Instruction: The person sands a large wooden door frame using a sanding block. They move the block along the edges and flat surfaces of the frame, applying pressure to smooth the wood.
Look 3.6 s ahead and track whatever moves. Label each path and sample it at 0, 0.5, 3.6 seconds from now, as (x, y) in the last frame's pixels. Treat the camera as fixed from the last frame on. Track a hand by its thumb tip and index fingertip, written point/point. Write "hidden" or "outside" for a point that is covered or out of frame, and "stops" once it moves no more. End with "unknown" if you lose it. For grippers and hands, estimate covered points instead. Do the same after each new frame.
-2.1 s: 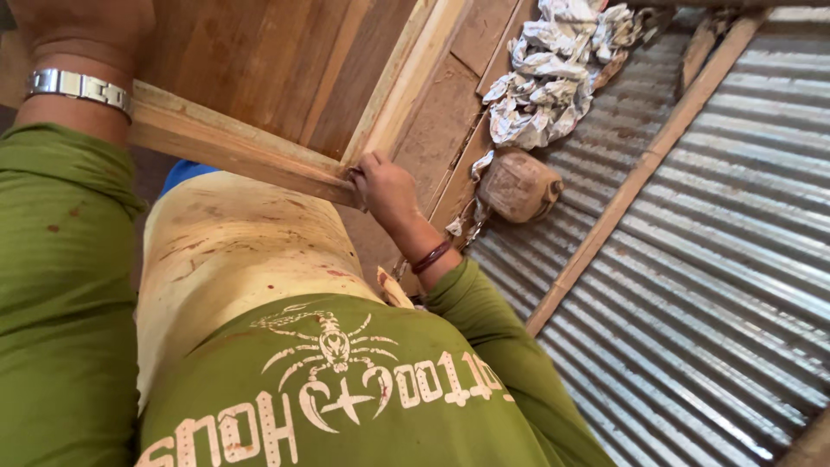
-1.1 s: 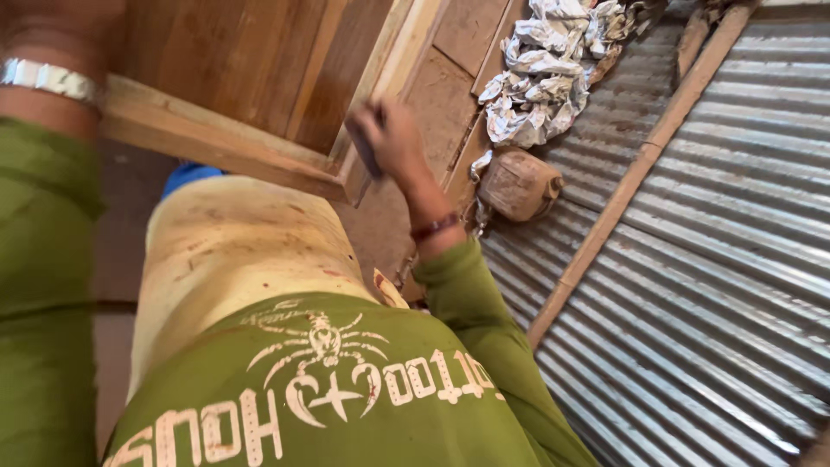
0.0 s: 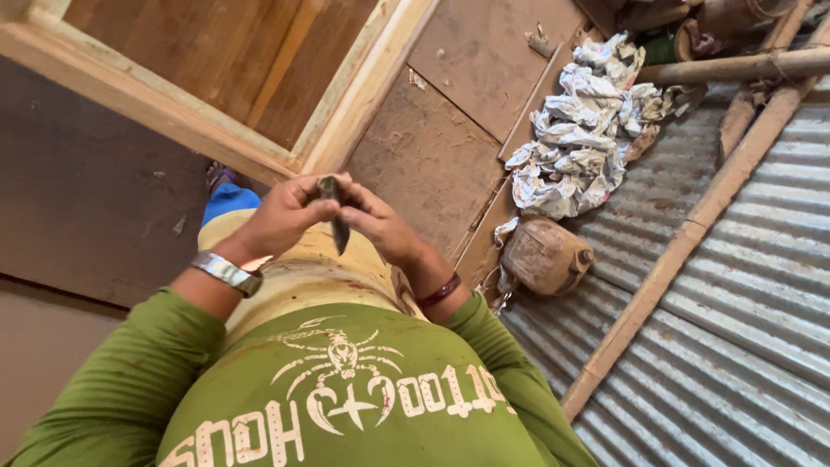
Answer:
dark grey folded sandpaper pad: (333, 211) (322, 191) (310, 185)
left hand: (336, 204)/(350, 184) (323, 197)/(330, 181) outside/(127, 10)
right hand: (343, 214)/(325, 194) (321, 205)/(323, 184) (306, 174)/(312, 173)

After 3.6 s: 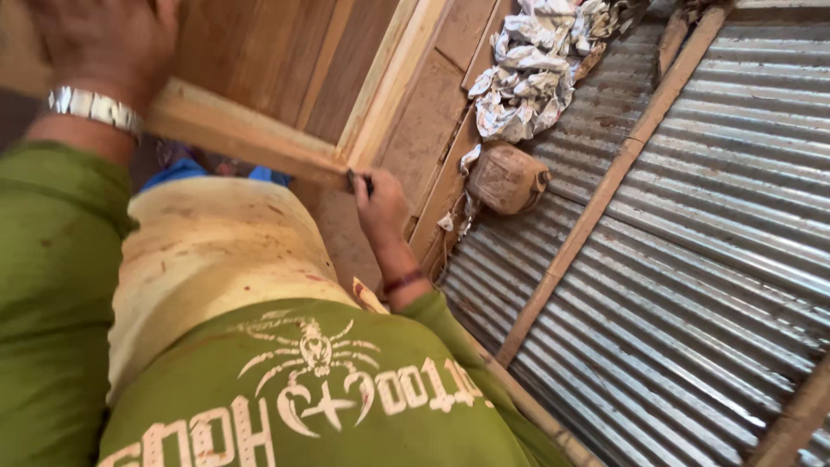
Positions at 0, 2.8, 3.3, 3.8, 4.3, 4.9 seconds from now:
dark grey folded sandpaper pad: (359, 183) (354, 171) (346, 180) (380, 200) (368, 210) (370, 207)
right hand: (355, 173)/(358, 170) (355, 158)/(356, 156) (348, 176)/(349, 171) (370, 190)/(376, 181) (364, 207)/(371, 203) (369, 196)/(374, 199)

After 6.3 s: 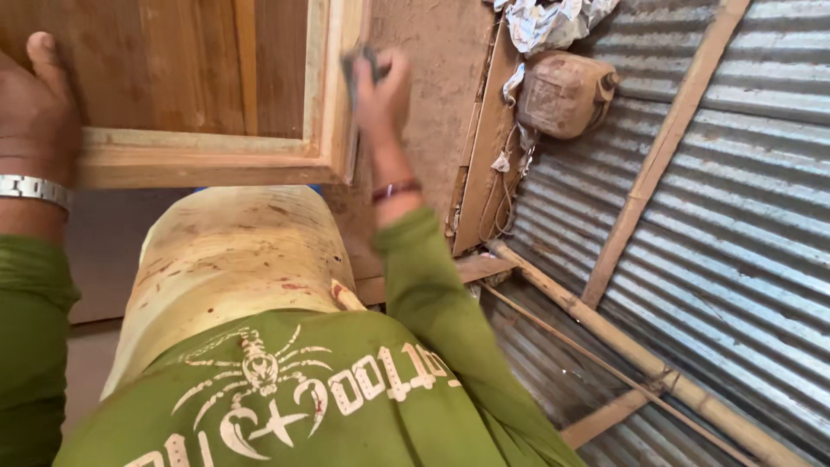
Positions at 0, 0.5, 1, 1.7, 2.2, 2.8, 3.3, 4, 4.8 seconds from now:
dark grey folded sandpaper pad: (358, 73) (389, 199) (353, 128) (351, 155) (349, 138) (371, 87) (351, 77) outside outside
left hand: (51, 73)/(7, 53) (47, 66)/outside unknown
right hand: (358, 79)/(378, 80) (377, 188)/(389, 187) (340, 112)/(377, 108) (338, 133)/(367, 134) (329, 130)/(362, 133) (355, 70)/(375, 77) (344, 57)/(374, 46) outside outside

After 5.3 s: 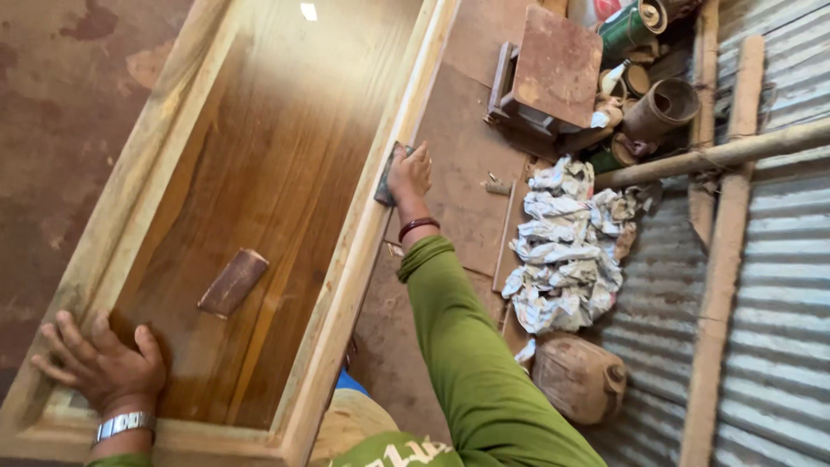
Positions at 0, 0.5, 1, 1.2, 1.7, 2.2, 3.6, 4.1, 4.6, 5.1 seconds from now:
dark grey folded sandpaper pad: (392, 174) (365, 339) (322, 348) (324, 336) (367, 239) (397, 116) (336, 366) (366, 267) (352, 355) (291, 391)
left hand: (141, 332)/(104, 323) (138, 329)/(103, 324) (148, 327)/(116, 319) (150, 328)/(115, 321) (137, 337)/(108, 330) (129, 336)/(98, 324) (198, 434)/(176, 422) (252, 437)/(238, 418) (352, 375)/(337, 343) (288, 399)/(284, 375)
right hand: (395, 150)/(424, 147) (361, 313)/(375, 303) (315, 379)/(305, 379) (333, 361)/(315, 359) (362, 237)/(356, 236) (389, 140)/(381, 141) (354, 347)/(349, 342) (394, 260)/(394, 256) (361, 352)/(352, 344) (352, 318)/(347, 300)

